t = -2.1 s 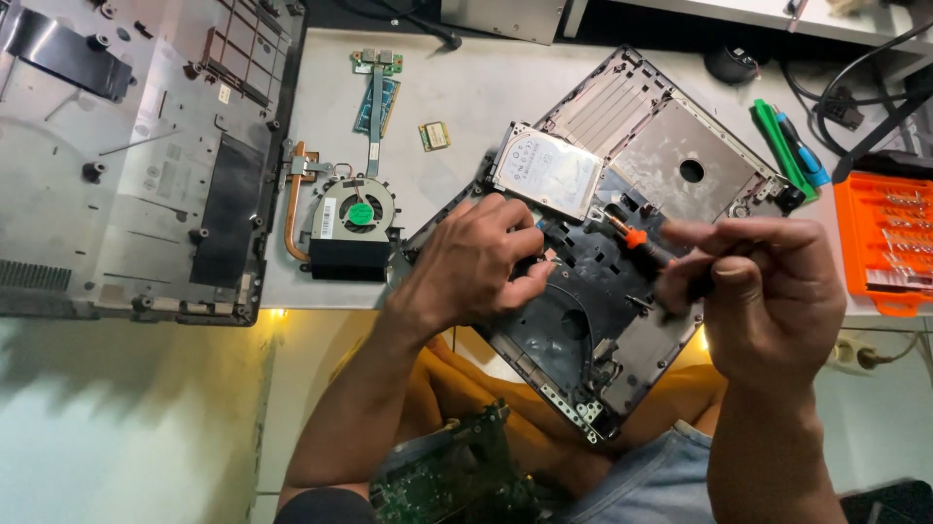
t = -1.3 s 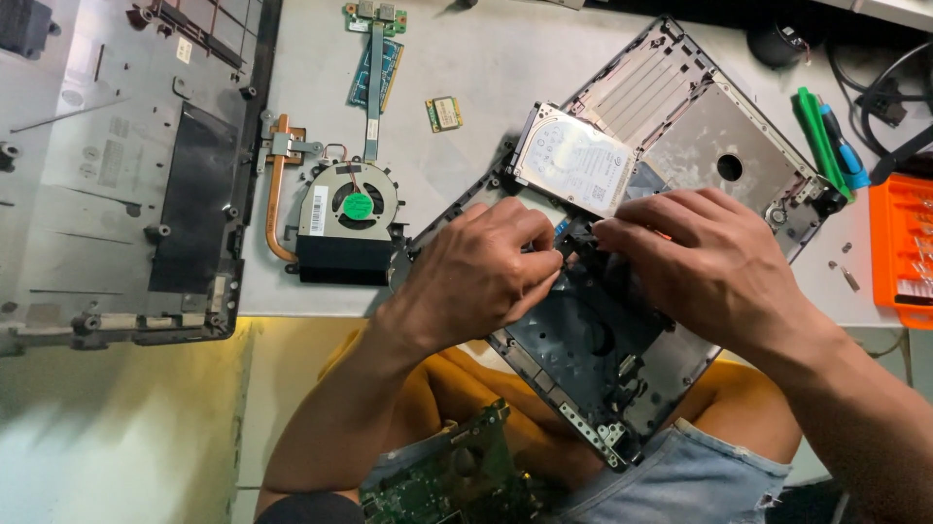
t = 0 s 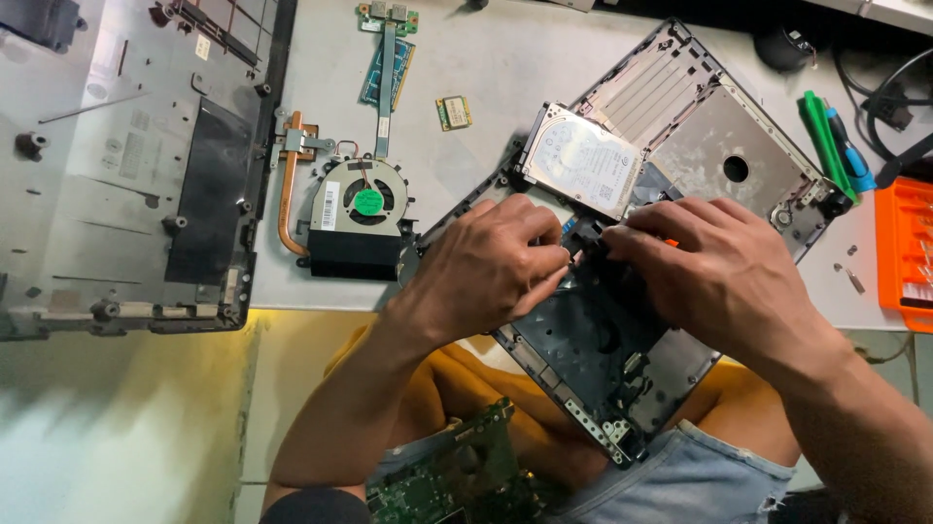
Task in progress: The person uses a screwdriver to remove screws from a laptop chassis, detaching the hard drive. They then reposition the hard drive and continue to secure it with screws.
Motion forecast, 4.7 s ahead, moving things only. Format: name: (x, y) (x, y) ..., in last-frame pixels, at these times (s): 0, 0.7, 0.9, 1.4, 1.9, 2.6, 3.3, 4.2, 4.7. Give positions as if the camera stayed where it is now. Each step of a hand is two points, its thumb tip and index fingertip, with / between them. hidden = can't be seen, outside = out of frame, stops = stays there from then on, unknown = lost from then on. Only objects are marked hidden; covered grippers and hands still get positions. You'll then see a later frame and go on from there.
black curved tweezers: hidden (614, 223) (615, 225) (616, 227) (611, 229) (610, 238) (608, 234) (612, 231) (628, 254)
left hand: (562, 268)/(550, 264) (567, 267)/(551, 264) (570, 267)/(557, 261) (569, 268)/(562, 260) (575, 275)/(572, 263) (557, 281)/(570, 252) (564, 280)/(568, 262) stops
right hand: (635, 254)/(606, 235) (618, 246)/(627, 211) (638, 245)/(621, 212) (650, 264)/(627, 228) (634, 256)/(621, 229) (635, 266)/(619, 239) (626, 253)/(619, 227) (625, 251)/(622, 229) (652, 270)/(643, 255)

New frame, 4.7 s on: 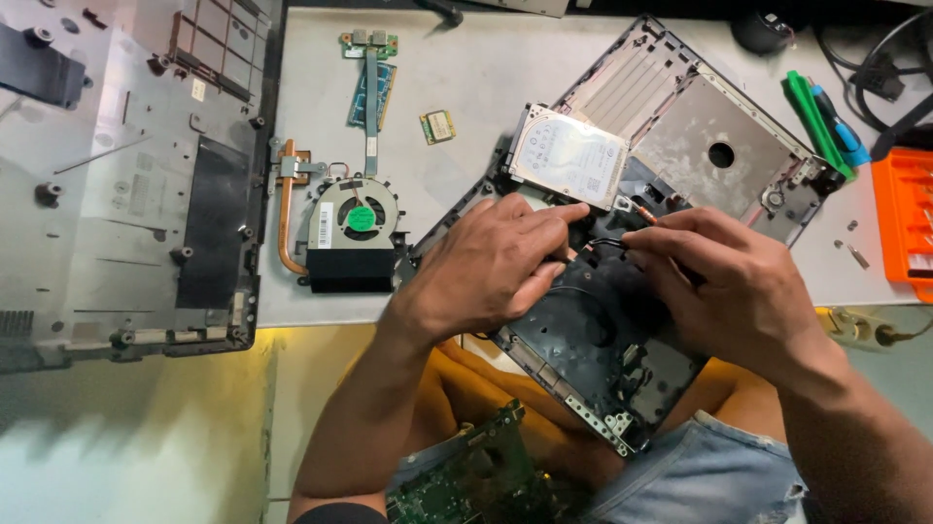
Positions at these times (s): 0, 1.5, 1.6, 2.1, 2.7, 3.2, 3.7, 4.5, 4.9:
silver laptop hard drive: (569, 157) (569, 157) (569, 157) (502, 132) (484, 130) (491, 212) (492, 265) (562, 305) (562, 305)
orange and black screwdriver: (674, 245) (674, 245) (674, 245) (674, 245) (636, 240) (662, 222) (689, 237) (626, 419) outside
black curved tweezers: (612, 243) (910, 292) (883, 284) (687, 168) (699, 217) stops
metal screwdriver bit: hidden (599, 279) (599, 279) (599, 279) (599, 279) (599, 279) (599, 279) (557, 264) (541, 259)
left hand: (557, 274)/(562, 258) (546, 253)/(550, 234) (530, 249)/(537, 222) (450, 124)/(438, 102) (450, 109)/(426, 109) (431, 216)/(422, 231) (448, 271)/(435, 284) (527, 350)/(565, 308) (449, 439)/(478, 429)
right hand: (638, 257)/(627, 243) (857, 298)/(860, 276) (825, 296)/(836, 267) (638, 174)/(655, 151) (601, 259)/(624, 217) (641, 231)/(652, 212) (678, 237)/(676, 216) (580, 375)/(563, 326) (546, 263)/(552, 248)

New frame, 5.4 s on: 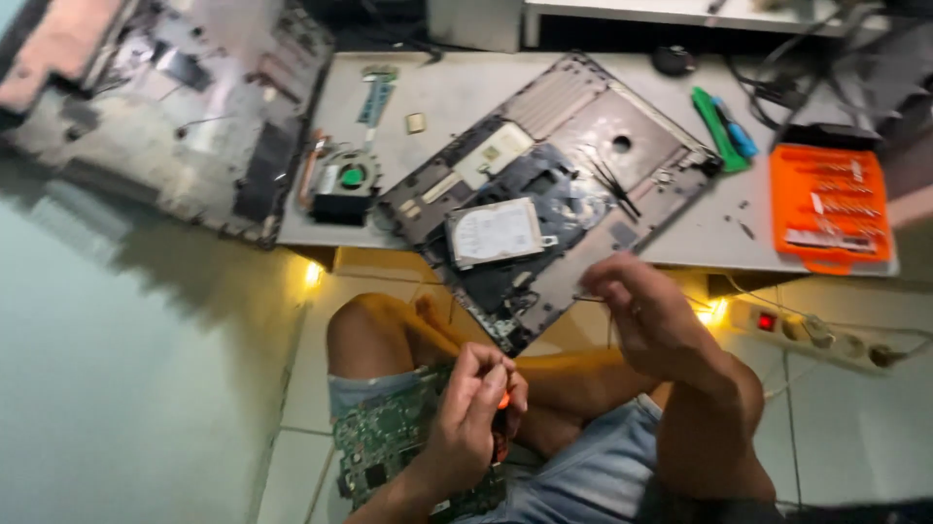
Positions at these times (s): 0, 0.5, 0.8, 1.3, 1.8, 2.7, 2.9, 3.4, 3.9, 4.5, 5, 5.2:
silver laptop hard drive: (496, 231) (496, 231) (496, 231) (496, 231) (496, 231) (496, 231) (496, 231) (496, 231) (507, 291) (524, 287) stops
orange and black screwdriver: (501, 422) (542, 474) (521, 465) (503, 419) (651, 251) (537, 252) (544, 252) (679, 286) (746, 342) (661, 307) (637, 290) (634, 285)
metal screwdriver bit: (588, 297) (584, 384) (606, 360) (637, 323) (664, 291) (662, 304) (686, 304) (599, 255) (666, 333) (587, 324) (576, 302) (574, 298)
left hand: (500, 366)/(510, 373) (564, 424)/(552, 427) (542, 406)/(539, 416) (505, 371)/(518, 388) (644, 267)/(646, 283) (643, 290)/(634, 293) (670, 287)/(642, 303) (620, 273)/(619, 253) (507, 276)/(512, 253) (534, 314)/(521, 273) stops
right hand: (611, 288)/(586, 289) (592, 419)/(584, 407) (739, 243)/(738, 247) (896, 213)/(920, 188) (676, 301)/(691, 294) (669, 302)/(671, 301) (689, 310)/(730, 305) (695, 338)/(749, 304) (802, 377)/(775, 340) (678, 318)/(718, 282) (652, 303)/(696, 276) (649, 303)/(690, 273)

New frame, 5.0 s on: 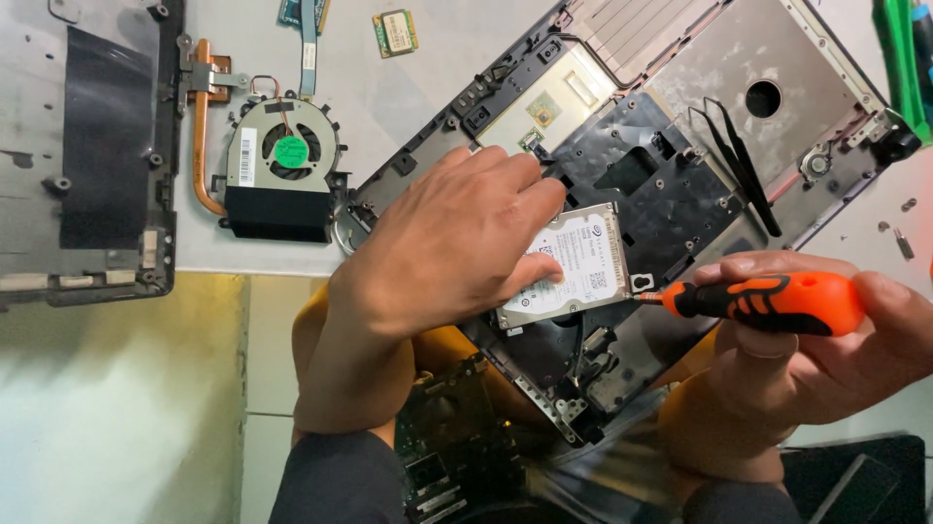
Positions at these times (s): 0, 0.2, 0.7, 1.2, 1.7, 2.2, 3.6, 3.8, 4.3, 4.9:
orange and black screwdriver: (758, 301) (762, 299) (744, 310) (741, 317) (738, 316) (735, 313) (730, 314) (728, 316) (727, 312) (738, 306)
left hand: (555, 282)/(536, 227) (557, 281)/(536, 230) (560, 280)/(539, 225) (561, 281)/(537, 231) (566, 278)/(540, 233) (568, 266)/(544, 234) (571, 320)/(557, 231) stops
right hand: (759, 305)/(875, 291) (764, 315)/(870, 288) (757, 338)/(843, 309) (727, 348)/(838, 324) (729, 348)/(826, 321) (728, 348)/(812, 315) (701, 345)/(824, 322) (711, 356)/(814, 327) (724, 339)/(803, 315) (773, 335)/(814, 319)

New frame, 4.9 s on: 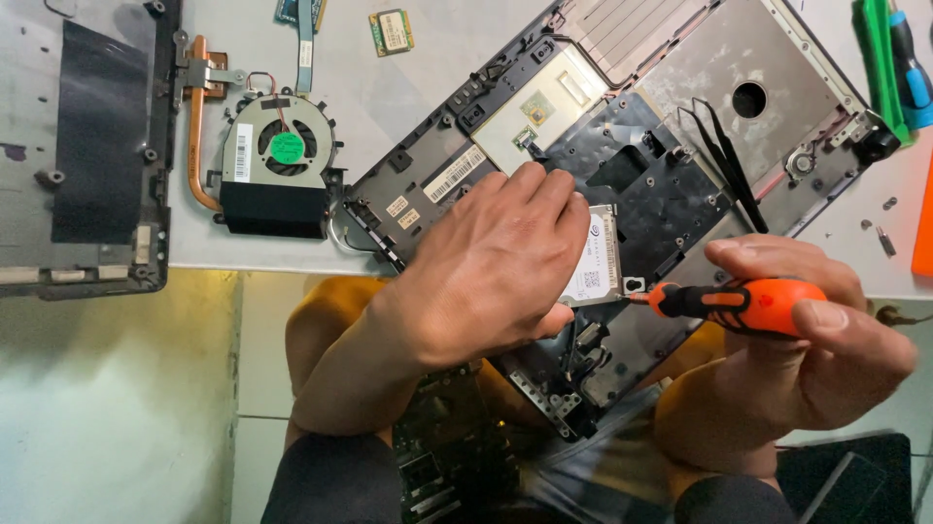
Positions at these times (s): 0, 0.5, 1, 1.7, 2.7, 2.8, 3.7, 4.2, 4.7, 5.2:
orange and black screwdriver: (735, 304) (739, 313) (744, 306) (742, 308) (741, 304) (744, 308) (744, 312) (749, 304) (747, 316) (757, 313)
right hand: (769, 332)/(808, 316) (736, 381)/(824, 316) (811, 340)/(836, 291) (781, 336)/(827, 300) (796, 342)/(830, 301) (738, 334)/(828, 313) (747, 384)/(826, 306) (808, 334)/(839, 292) (742, 344)/(831, 318) (742, 341)/(847, 308)

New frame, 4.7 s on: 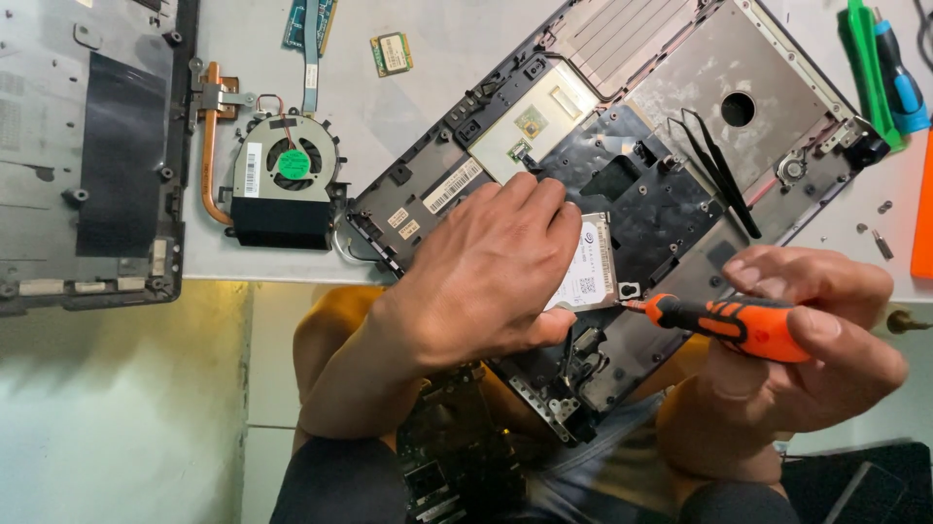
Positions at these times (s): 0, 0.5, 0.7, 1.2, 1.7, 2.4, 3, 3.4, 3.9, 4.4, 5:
silver laptop hard drive: (553, 268) (553, 267) (554, 267) (560, 268) (596, 244) (573, 222) (585, 231) (576, 231) (576, 229) (576, 229) (583, 224)
orange and black screwdriver: (726, 322) (736, 319) (764, 323) (884, 290) outside (819, 153) (726, 152) (643, 238) (607, 250) (575, 284) (585, 286)
metal screwdriver bit: (620, 303) (621, 300) (630, 298) (709, 295) (851, 227) (691, 202) (600, 182) (535, 278) (512, 281) (501, 287) (510, 284)
left hand: (570, 323)/(547, 251) (570, 324)/(549, 247) (569, 325)/(549, 247) (589, 314)/(577, 212) (677, 283)/(682, 204) (554, 270)/(544, 186) (543, 205)/(509, 200) (539, 201)/(516, 201) (537, 202)/(520, 202) (539, 200)/(518, 201) (547, 197)/(527, 195)
right hand: (722, 349)/(805, 323) (723, 346)/(820, 312) (757, 360)/(870, 320) (900, 318)/outside outside (778, 184)/(921, 117) (706, 181)/(823, 121) (633, 282)/(715, 201) (600, 275)/(665, 217) (605, 329)/(603, 276) (603, 364)/(618, 266)

